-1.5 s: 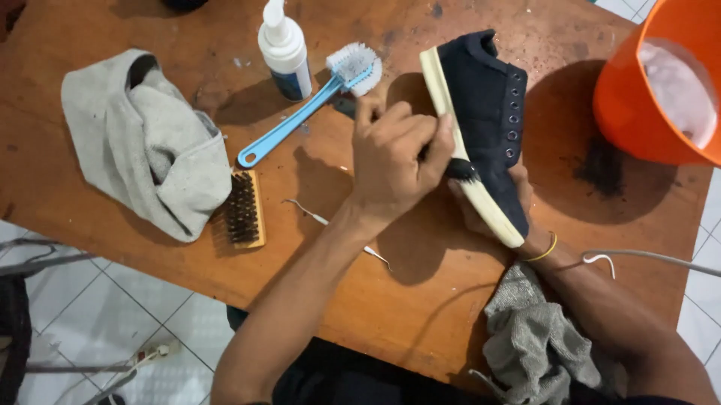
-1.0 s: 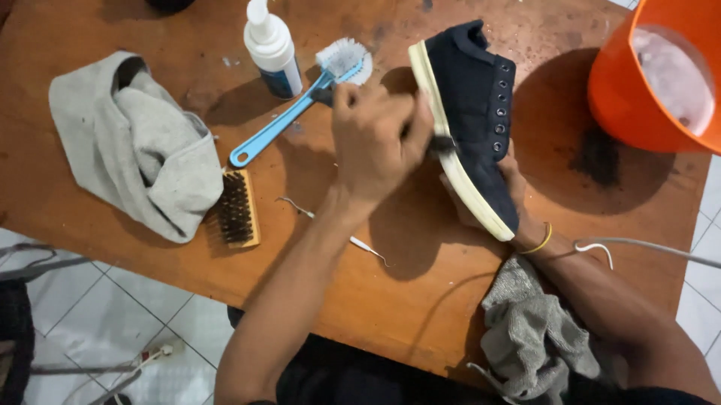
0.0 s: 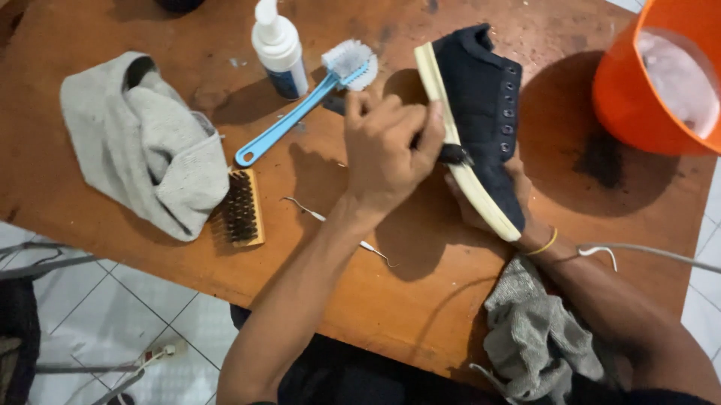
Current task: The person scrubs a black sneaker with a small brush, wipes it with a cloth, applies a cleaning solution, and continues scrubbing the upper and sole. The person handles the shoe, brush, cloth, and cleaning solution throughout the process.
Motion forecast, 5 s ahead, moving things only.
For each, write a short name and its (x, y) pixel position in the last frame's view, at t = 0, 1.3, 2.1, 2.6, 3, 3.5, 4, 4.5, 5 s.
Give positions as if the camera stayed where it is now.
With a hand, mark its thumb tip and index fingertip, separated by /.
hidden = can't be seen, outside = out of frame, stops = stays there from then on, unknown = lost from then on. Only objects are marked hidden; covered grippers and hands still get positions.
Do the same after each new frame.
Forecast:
small black-handled brush: (397, 130) (389, 122) (394, 133) (394, 126) (383, 114) (366, 125) (365, 109) (378, 111) (382, 123)
left hand: (434, 98)/(417, 136) (427, 97)/(409, 134) (429, 98)/(413, 135) (431, 96)/(413, 131) (417, 90)/(405, 123) (404, 97)/(390, 135) (413, 90)/(400, 123) (414, 86)/(399, 121) (417, 103)/(405, 135)
right hand: (503, 159)/(471, 157) (453, 190)/(481, 148) (499, 150)/(499, 138) (507, 162)/(507, 143) (454, 178)/(489, 161) (455, 184)/(496, 158) (511, 170)/(468, 174) (510, 172)/(481, 160) (487, 188)/(486, 164)

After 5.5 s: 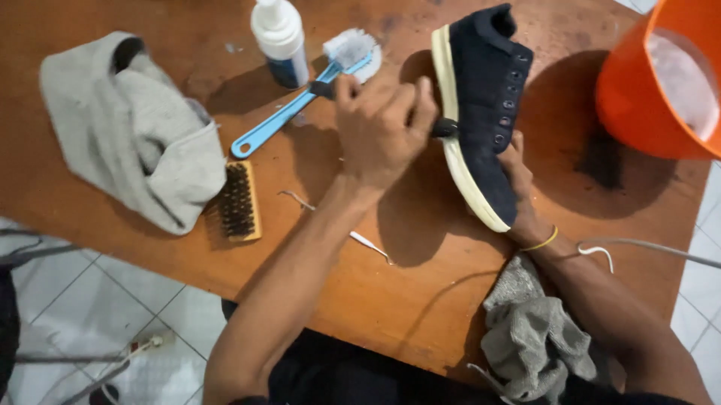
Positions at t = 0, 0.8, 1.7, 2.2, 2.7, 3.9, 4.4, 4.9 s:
small black-handled brush: (384, 109) (393, 126) (421, 155) (408, 154) (397, 138) (415, 161) (374, 114) (388, 102)
left hand: (434, 89)/(415, 123) (446, 111)/(428, 141) (462, 116)/(441, 152) (461, 123)/(439, 155) (455, 119)/(436, 147) (479, 141)/(447, 168) (416, 78)/(398, 124) (432, 84)/(415, 119)
right hand: (463, 180)/(478, 163) (471, 169)/(484, 150) (481, 167)/(500, 141) (470, 174)/(486, 145) (471, 166)/(480, 146) (470, 164)/(479, 144) (465, 167)/(510, 139) (516, 166)/(472, 164)

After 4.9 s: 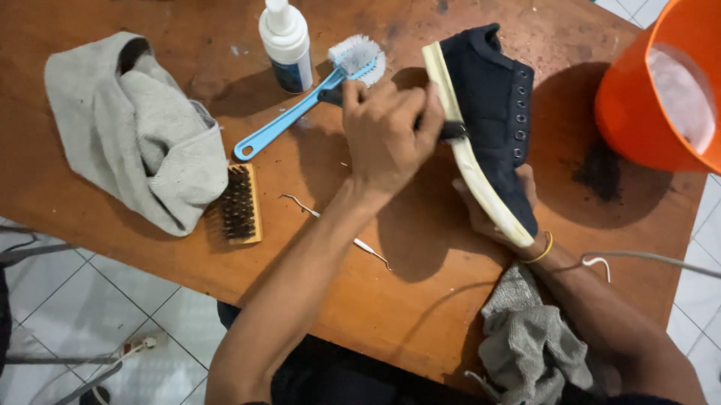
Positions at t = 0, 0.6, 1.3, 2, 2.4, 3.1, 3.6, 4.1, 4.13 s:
black sneaker with cream sole: (486, 128) (467, 125) (499, 114) (491, 113) (486, 114) (492, 114) (498, 112) stops
small black-handled brush: (392, 114) (395, 131) (406, 165) (387, 144) (391, 139) (410, 166) (410, 163) (411, 163) (418, 167)
left hand: (436, 97)/(418, 131) (442, 111)/(422, 145) (453, 133)/(432, 169) (441, 127)/(419, 156) (444, 122)/(423, 156) (468, 142)/(439, 170) (460, 133)/(436, 167) (450, 129)/(434, 160) (455, 137)/(432, 170)
right hand: (517, 178)/(473, 175) (509, 179)/(502, 158) (472, 172)/(488, 157) (460, 171)/(482, 147) (459, 168)/(479, 147) (463, 161)/(479, 142) (465, 165)/(485, 146) (470, 163)/(491, 146) (471, 165)/(490, 148)

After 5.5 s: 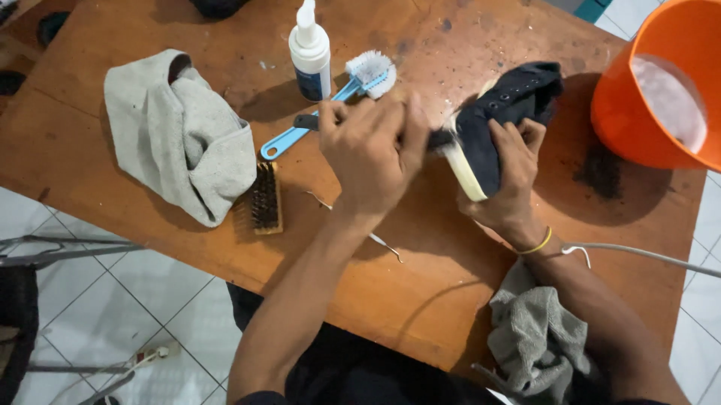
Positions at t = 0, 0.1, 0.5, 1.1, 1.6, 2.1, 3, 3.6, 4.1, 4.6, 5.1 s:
black sneaker with cream sole: (496, 118) (496, 119) (494, 117) (482, 113) (489, 115) (490, 115) (477, 119) (477, 123) (484, 128) (472, 119) (478, 100)
small black-handled brush: (375, 130) (380, 134) (381, 145) (361, 131) (361, 137) (356, 129) (380, 133) (375, 120) (389, 128) (356, 120) (346, 125)
left hand: (419, 97)/(403, 136) (431, 103)/(411, 141) (433, 111)/(414, 138) (409, 103)/(395, 135) (407, 103)/(394, 138) (411, 109)/(398, 132) (421, 106)/(414, 133) (407, 89)/(407, 98) (425, 100)/(412, 138) (390, 88)/(382, 126) (373, 85)/(367, 127)
right hand: (465, 168)/(481, 126) (463, 171)/(488, 129) (461, 171)/(480, 134) (456, 164)/(467, 129) (458, 168)/(466, 122) (457, 159)/(468, 122) (457, 177)/(472, 144) (450, 179)/(474, 155) (457, 171)/(480, 147) (432, 195)/(458, 129) (448, 165)/(449, 102)

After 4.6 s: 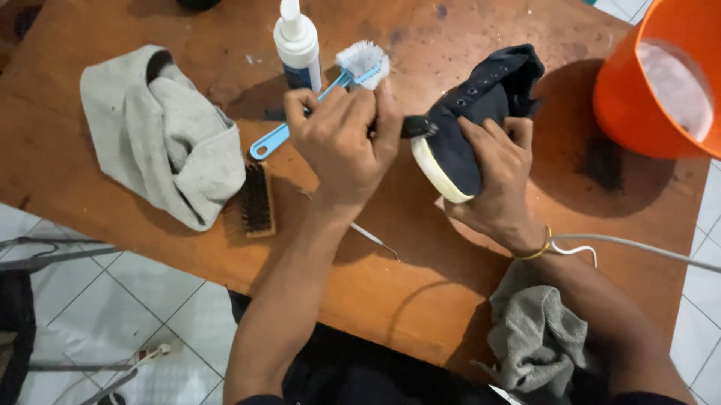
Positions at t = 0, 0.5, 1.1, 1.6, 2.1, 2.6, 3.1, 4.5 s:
black sneaker with cream sole: (473, 115) (479, 95) (473, 87) (477, 84) (480, 82) (479, 85) (474, 84) (474, 88)
small black-handled brush: (349, 120) (339, 127) (316, 108) (318, 107) (328, 107) (326, 104) (322, 110) (320, 109)
left hand: (385, 86)/(378, 126) (366, 84)/(362, 128) (360, 71)/(355, 107) (369, 69)/(361, 102) (373, 75)/(366, 117) (362, 66)/(356, 108) (360, 71)/(353, 111) (373, 71)/(365, 114)
right hand: (432, 196)/(458, 125) (448, 163)/(448, 97) (440, 154)/(436, 85) (443, 150)/(442, 79) (451, 142)/(445, 79) (449, 149)/(442, 84) (445, 149)/(439, 83) (438, 159)/(433, 88)

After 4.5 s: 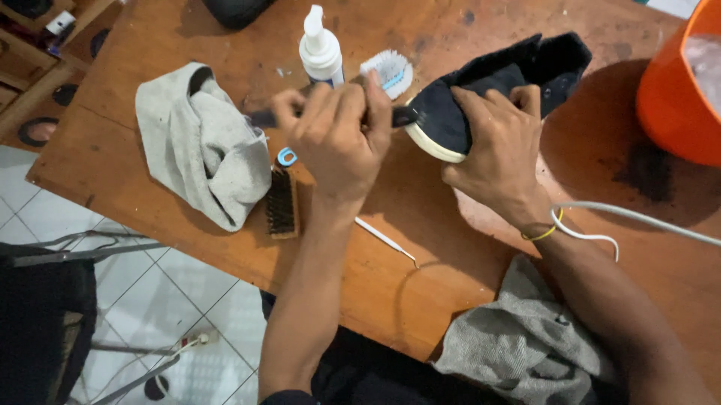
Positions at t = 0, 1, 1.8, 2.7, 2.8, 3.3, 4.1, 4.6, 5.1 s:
black sneaker with cream sole: (496, 92) (503, 90) (505, 90) (504, 92) (507, 92) (502, 95) (504, 91) (508, 90) (511, 88)
small black-handled brush: (333, 117) (337, 121) (349, 124) (332, 119) (347, 129) (343, 129) (351, 131) (358, 133) (366, 141)
left hand: (383, 80)/(377, 121) (390, 89)/(382, 128) (390, 89)/(384, 120) (388, 81)/(379, 120) (393, 82)/(382, 117) (390, 77)/(379, 114) (398, 87)/(388, 122) (405, 90)/(393, 134) (420, 96)/(409, 143)
right hand: (458, 164)/(453, 92) (470, 156)/(466, 85) (470, 156)/(466, 86) (468, 161)/(462, 90) (468, 161)/(464, 88) (464, 159)/(460, 89) (464, 157)/(460, 93) (466, 158)/(461, 92) (465, 156)/(465, 88)

